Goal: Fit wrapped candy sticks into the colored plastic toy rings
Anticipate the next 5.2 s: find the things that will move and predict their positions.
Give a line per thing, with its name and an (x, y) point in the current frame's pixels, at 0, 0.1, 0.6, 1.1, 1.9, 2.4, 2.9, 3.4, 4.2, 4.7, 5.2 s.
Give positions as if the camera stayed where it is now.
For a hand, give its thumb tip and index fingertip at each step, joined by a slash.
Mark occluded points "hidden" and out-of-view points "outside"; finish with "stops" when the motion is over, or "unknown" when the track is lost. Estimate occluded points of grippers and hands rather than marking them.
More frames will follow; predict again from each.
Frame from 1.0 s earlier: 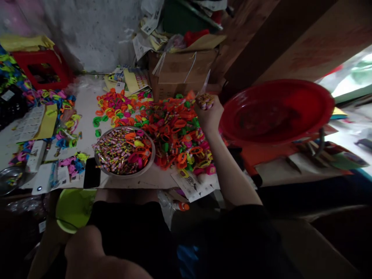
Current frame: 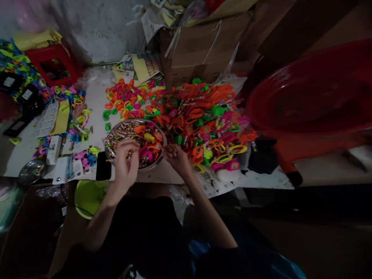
bundle of wrapped candy sticks: (171, 152) (172, 152) (163, 157) (162, 160) (158, 169) (156, 175) (164, 173) (162, 177) (166, 183) (195, 171) (176, 173)
pink plastic toy ring: (144, 153) (144, 153) (145, 154) (141, 158) (145, 166) (144, 172) (149, 172) (148, 176) (156, 180) (176, 169) hidden
right hand: (163, 153)/(166, 150) (164, 153)/(166, 152) (157, 160)/(161, 159) (156, 162)/(157, 157) (158, 172)/(155, 166) (156, 176)/(152, 172) (162, 177)/(160, 172) (160, 181)/(159, 178) (168, 186)/(165, 184) (192, 172)/(190, 168) (169, 175)/(172, 173)

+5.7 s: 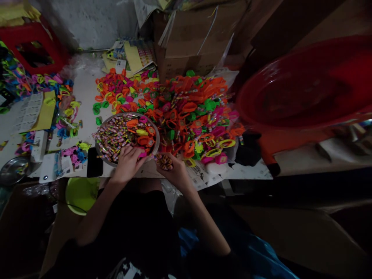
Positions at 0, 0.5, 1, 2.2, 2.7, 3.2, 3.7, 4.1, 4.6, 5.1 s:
bundle of wrapped candy sticks: (165, 162) (158, 165) (157, 169) (178, 169) (178, 164) (170, 168) (164, 174) (163, 174) (161, 174) (157, 175)
pink plastic toy ring: (142, 154) (143, 159) (142, 163) (162, 159) hidden hidden hidden hidden hidden hidden
orange plastic toy ring: hidden (145, 152) (145, 152) (145, 152) (144, 152) (146, 160) (144, 167) (143, 167) (142, 170) (140, 171)
left hand: (147, 156)/(144, 154) (146, 161)/(143, 159) (145, 164)/(143, 161) (145, 160)/(143, 154) (145, 154)/(143, 151) (149, 161)/(147, 163) (150, 166)/(147, 164) (151, 168)/(146, 165) (148, 171)/(147, 163) (147, 172)/(147, 167)
right hand: (159, 166)/(157, 157) (159, 167)/(152, 159) (161, 170)/(151, 164) (177, 172)/(173, 167) (175, 166)/(174, 162) (164, 172)/(161, 163) (169, 173)/(156, 168) (169, 173)/(155, 168) (161, 175)/(156, 171) (160, 176)/(154, 173)

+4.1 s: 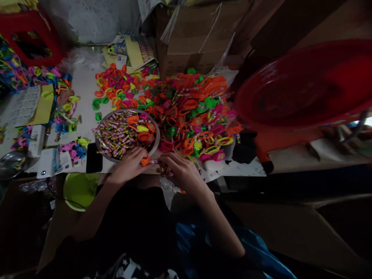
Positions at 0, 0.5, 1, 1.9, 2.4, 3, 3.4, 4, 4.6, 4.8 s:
bundle of wrapped candy sticks: (164, 169) (162, 168) (159, 170) (158, 168) (184, 157) (174, 159) (167, 152) (161, 160) (156, 165) (155, 165)
orange plastic toy ring: (146, 161) (144, 164) (143, 165) (145, 166) (169, 160) hidden hidden hidden hidden hidden
orange plastic toy ring: (144, 137) (144, 137) (144, 137) (144, 137) (144, 137) (145, 139) (142, 145) (140, 152) (139, 157) (140, 158)
left hand: (153, 163)/(147, 160) (150, 165)/(149, 158) (148, 167)/(148, 162) (149, 170)/(148, 164) (140, 145)/(140, 139) (143, 140)/(146, 135) (147, 146)/(145, 139) (145, 154)/(143, 149) (142, 159)/(142, 157) (143, 159)/(143, 158)
right hand: (170, 168)/(157, 162) (163, 170)/(157, 166) (161, 171)/(156, 167) (158, 172)/(155, 167) (180, 160)/(180, 156) (166, 162)/(168, 158) (157, 153)/(158, 147) (160, 160)/(150, 153) (161, 162)/(147, 156) (161, 162)/(147, 158)

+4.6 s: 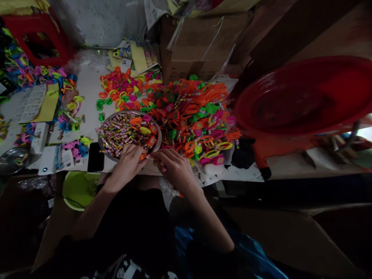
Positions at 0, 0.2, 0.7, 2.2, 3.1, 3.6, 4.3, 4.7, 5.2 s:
bundle of wrapped candy sticks: (159, 164) (158, 165) (158, 166) (163, 166) (166, 170) (183, 163) (181, 153) (175, 149) (165, 157)
orange plastic toy ring: (143, 157) (143, 158) (143, 158) (141, 165) (146, 168) (164, 161) hidden hidden hidden
orange plastic toy ring: (152, 141) (152, 141) (152, 141) (152, 141) (152, 141) (152, 141) (153, 140) (156, 150) (146, 156)
left hand: (146, 159)/(146, 156) (146, 159)/(146, 158) (145, 159)/(145, 157) (145, 167)/(145, 165) (150, 169)/(149, 169) (157, 158)/(156, 155) (157, 148)/(162, 140) (163, 153)/(164, 140) (151, 158)/(149, 153)
right hand: (164, 162)/(151, 156) (164, 162)/(151, 157) (161, 162)/(151, 157) (153, 166)/(154, 163) (157, 168)/(158, 167) (174, 163)/(174, 162) (173, 151)/(172, 146) (165, 147)/(164, 147) (157, 158)/(158, 157)

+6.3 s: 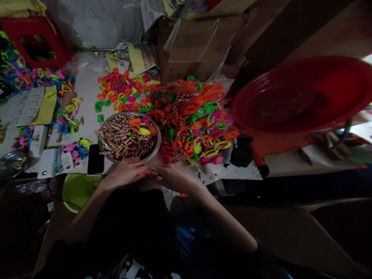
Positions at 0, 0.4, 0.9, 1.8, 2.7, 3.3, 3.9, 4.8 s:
bundle of wrapped candy sticks: (154, 173) (157, 179) (173, 177) (174, 152) (157, 160) (152, 165) (164, 171) (179, 151)
orange plastic toy ring: (141, 174) (143, 181) (157, 181) hidden hidden hidden hidden hidden
yellow plastic toy ring: (145, 132) (145, 132) (145, 132) (147, 145) (141, 158) (143, 163) (148, 168) (183, 136)
left hand: (146, 175)/(146, 173) (150, 183)/(149, 180) (155, 174)/(156, 162) (149, 146)/(148, 143) (148, 159)/(146, 150) (146, 164)/(146, 158) (152, 173)/(149, 163) (144, 133)/(144, 133)
right hand: (156, 178)/(154, 179) (156, 184)/(156, 185) (170, 183)/(170, 184) (165, 155)/(162, 152) (152, 161)/(148, 156) (155, 166)/(148, 165) (163, 172)/(160, 176) (173, 151)/(169, 148)

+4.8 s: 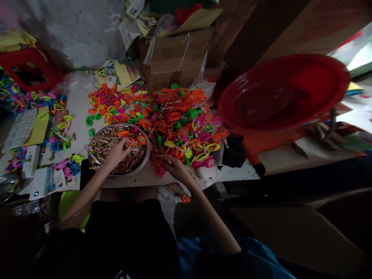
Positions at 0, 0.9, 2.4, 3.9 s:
bundle of wrapped candy sticks: (166, 160) (142, 173) (141, 187) (154, 171)
orange plastic toy ring: (124, 134) (124, 134) (124, 134) (138, 168)
orange plastic toy ring: (141, 139) (131, 173) (132, 184) hidden
left hand: (131, 146)/(131, 145) (134, 177)/(131, 172) (136, 188)/(134, 186) (144, 173)/(139, 167)
right hand: (160, 161)/(156, 158) (134, 176)/(134, 174) (140, 190)/(139, 191) (146, 175)/(145, 167)

